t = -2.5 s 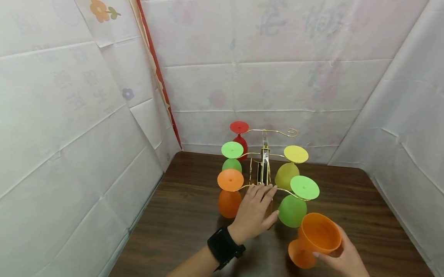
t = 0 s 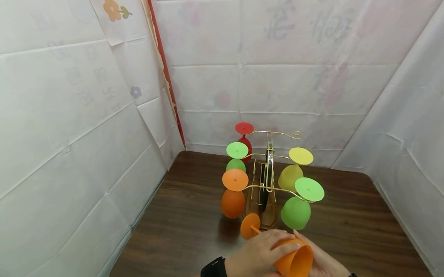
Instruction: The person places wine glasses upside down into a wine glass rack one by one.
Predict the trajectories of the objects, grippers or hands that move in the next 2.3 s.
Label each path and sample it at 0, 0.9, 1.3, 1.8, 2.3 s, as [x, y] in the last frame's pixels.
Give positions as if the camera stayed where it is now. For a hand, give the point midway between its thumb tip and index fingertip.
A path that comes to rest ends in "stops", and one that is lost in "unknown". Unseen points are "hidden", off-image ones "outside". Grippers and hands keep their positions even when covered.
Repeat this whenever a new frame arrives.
orange plastic wine glass: [286, 255] [288, 241] [285, 227] [285, 222] hidden
left hand: [289, 266] [274, 248] [272, 231] [273, 231] unknown
right hand: [284, 239] [286, 236] [287, 231] [287, 230] unknown

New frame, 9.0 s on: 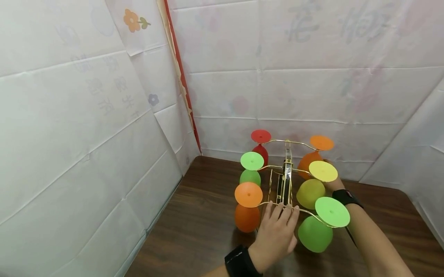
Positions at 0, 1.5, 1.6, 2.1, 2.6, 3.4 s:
right hand: [314, 167] [339, 209] [339, 212] [338, 230] [336, 242] unknown

